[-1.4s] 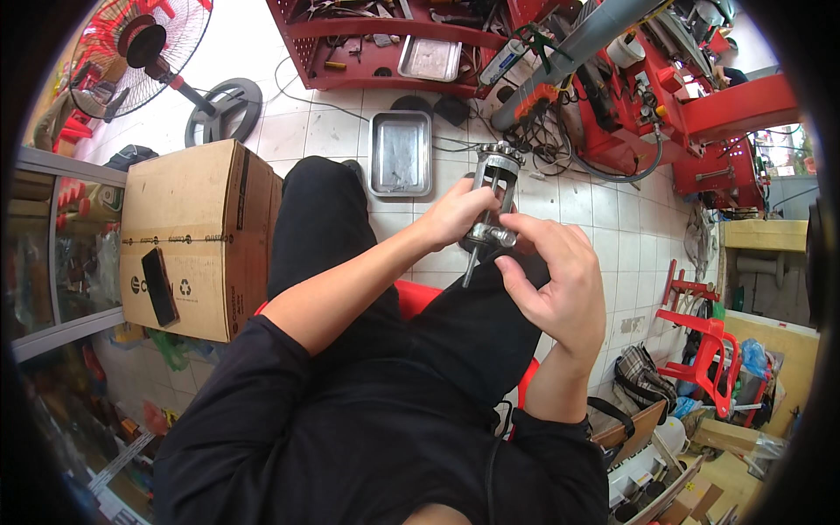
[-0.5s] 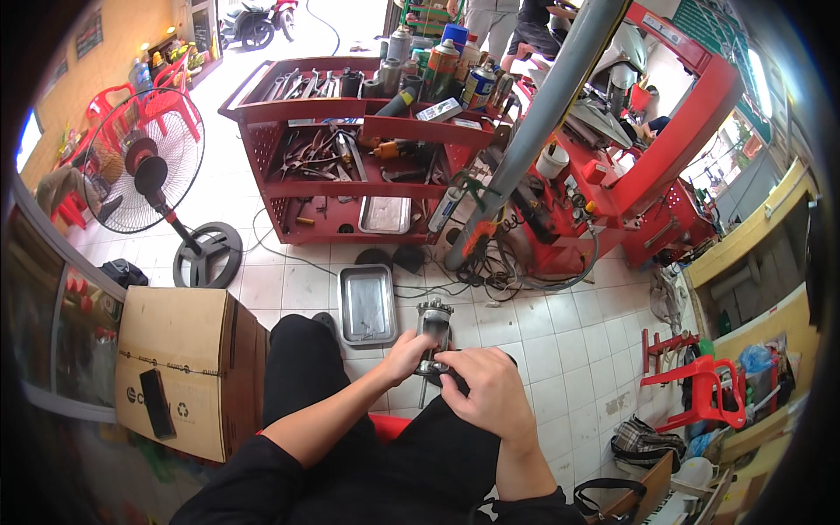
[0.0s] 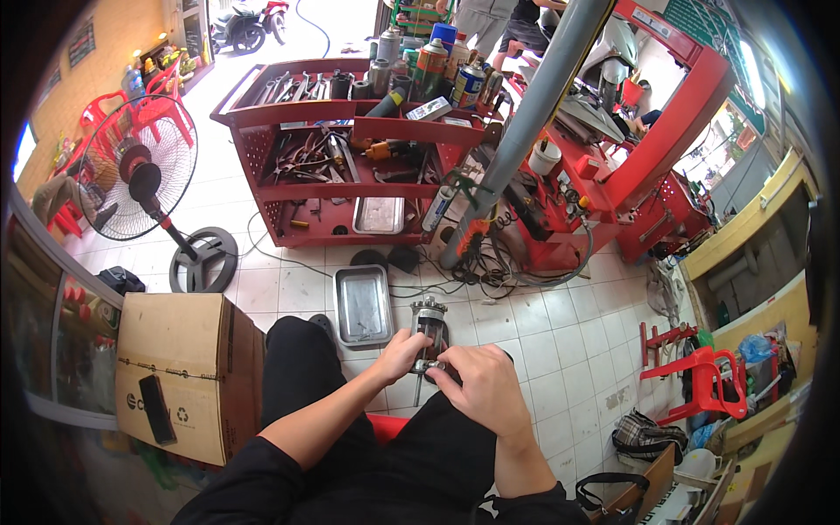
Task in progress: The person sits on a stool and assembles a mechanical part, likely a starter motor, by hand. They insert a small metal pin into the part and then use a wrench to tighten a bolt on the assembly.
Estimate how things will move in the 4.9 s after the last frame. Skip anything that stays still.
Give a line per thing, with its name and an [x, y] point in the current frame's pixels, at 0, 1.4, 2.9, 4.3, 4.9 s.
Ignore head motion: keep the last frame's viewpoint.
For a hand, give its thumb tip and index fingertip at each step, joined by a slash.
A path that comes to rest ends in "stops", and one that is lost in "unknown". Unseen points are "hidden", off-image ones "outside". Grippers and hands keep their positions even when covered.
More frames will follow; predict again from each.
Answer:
cylindrical metal assembly with shaft: [427, 337] [404, 328] [401, 344] [404, 347] [397, 340]
left hand: [425, 336]/[436, 347] [401, 326]/[415, 335] [399, 348]/[409, 349] [398, 329]/[425, 351] [392, 323]/[415, 345]
right hand: [436, 375]/[444, 360] [414, 364]/[417, 345] [408, 392]/[414, 373] [417, 395]/[418, 376] [386, 415]/[414, 333]

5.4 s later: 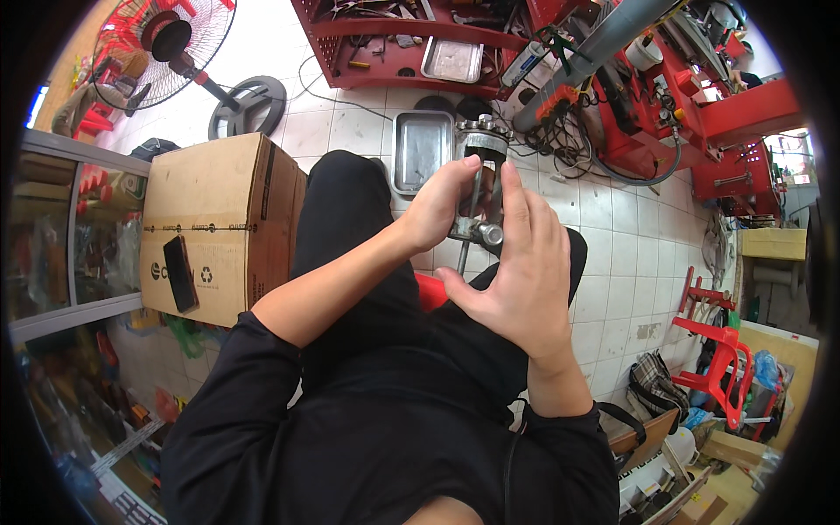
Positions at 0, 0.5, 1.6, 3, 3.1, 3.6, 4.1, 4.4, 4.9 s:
cylindrical metal assembly with shaft: [480, 186] [457, 158] [459, 160] [483, 187] stops
left hand: [470, 149]/[505, 180] [435, 118]/[483, 151] [446, 128]/[488, 157] [483, 196]/[502, 201] stops
right hand: [467, 268]/[517, 163] [446, 275]/[483, 274] [459, 260]/[446, 275] [501, 256]/[500, 223] [498, 256]/[501, 222] [493, 261]/[503, 231] [495, 262]/[500, 234] [495, 260]/[499, 234] [496, 260]/[507, 241]

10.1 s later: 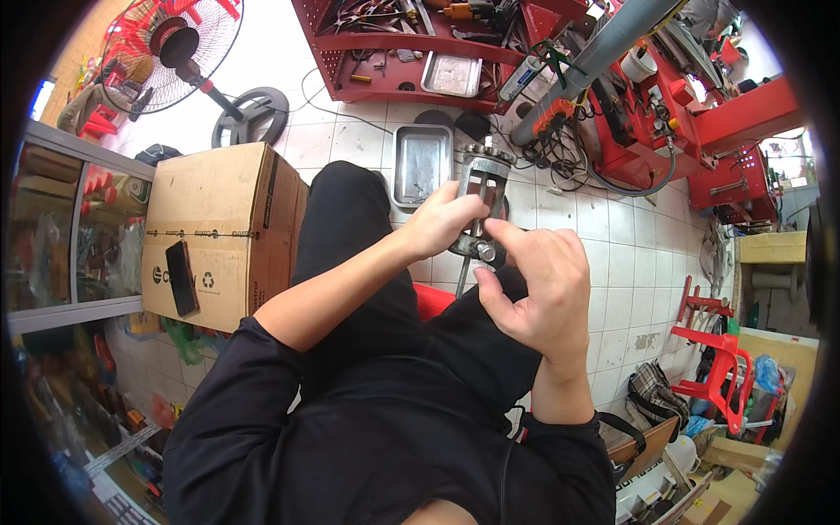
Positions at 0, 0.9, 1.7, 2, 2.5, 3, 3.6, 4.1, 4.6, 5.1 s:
right hand: [479, 265]/[505, 256] [482, 269]/[497, 246] [487, 266]/[503, 247] [489, 268]/[500, 246] [487, 262]/[500, 245] [492, 269]/[507, 255] [482, 270]/[506, 262] [495, 266]/[501, 251] [487, 268]/[488, 240] [484, 250]/[493, 222]

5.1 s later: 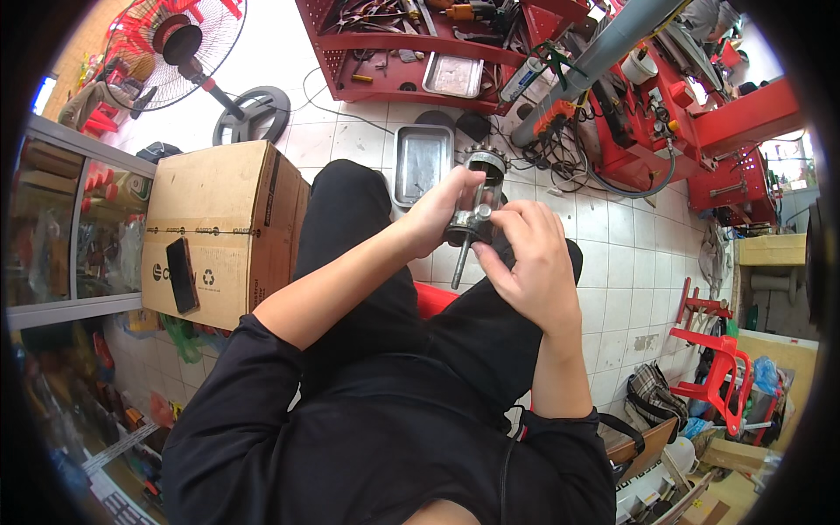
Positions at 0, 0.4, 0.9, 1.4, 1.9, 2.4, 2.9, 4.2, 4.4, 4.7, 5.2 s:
cylindrical metal assembly with shaft: [476, 201] [480, 219] [479, 218] [499, 223] [512, 210] [504, 213] [518, 211] [502, 202] stops
small metal pin: hidden hidden hidden hidden hidden hidden [501, 219] [475, 187] stops
left hand: [473, 173]/[495, 198] [485, 179]/[500, 226] [481, 186]/[490, 213] [489, 180]/[488, 236] [502, 223]/[502, 198] [496, 222]/[490, 204] [486, 210]/[493, 191] [485, 192]/[483, 189] [486, 193]/[484, 183] [481, 193]/[481, 188] [478, 190]/[479, 180]
right hand: [485, 248]/[494, 219] [491, 245]/[508, 211] [491, 238]/[509, 166] [474, 227]/[484, 208] [476, 215]/[485, 206] [476, 220]/[485, 208] [478, 215]/[490, 207] [470, 219]/[479, 212] [470, 220]/[478, 212] [472, 217]/[480, 210] [475, 215]/[484, 213]

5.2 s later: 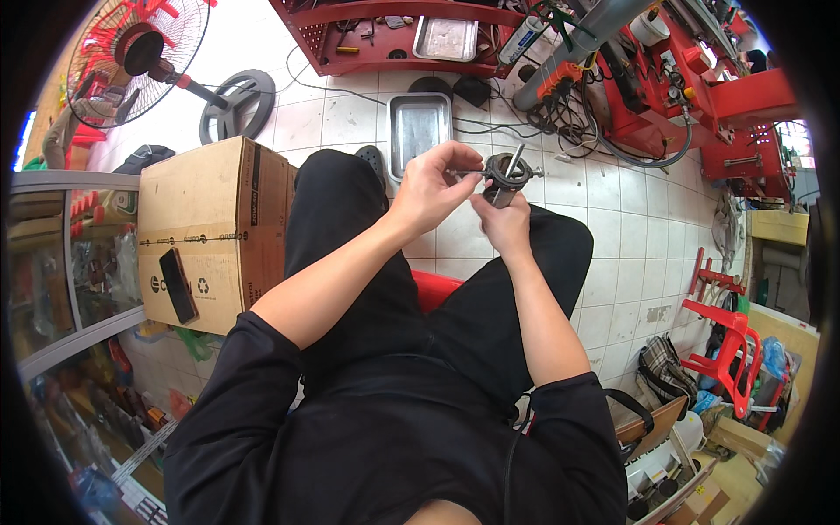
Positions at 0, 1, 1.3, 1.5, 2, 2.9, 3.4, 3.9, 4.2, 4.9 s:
cylindrical metal assembly with shaft: [505, 180] [506, 179] [520, 173] [543, 173] [538, 180] [608, 271] [570, 279] [457, 121] [450, 100] [465, 101]
small metal pin: [469, 173] [468, 175] hidden hidden hidden hidden [591, 275] [523, 100] [491, 77] [509, 83]
left hand: [474, 175]/[475, 163] [487, 173]/[485, 161] [423, 116]/[421, 106] [388, 106]/[387, 97] [558, 185]/[557, 172] [625, 275]/[602, 282] [588, 267]/[576, 277] [458, 89]/[471, 102] [448, 71]/[465, 83] [452, 81]/[480, 92]
right hand: [474, 198]/[485, 194] [468, 194]/[475, 187] [478, 185]/[488, 179] [501, 178]/[510, 175] [547, 240]/[559, 205] [500, 333]/[497, 332] [584, 282]/[583, 277] [519, 109]/[530, 87] [486, 77]/[494, 65] [508, 81]/[512, 74]

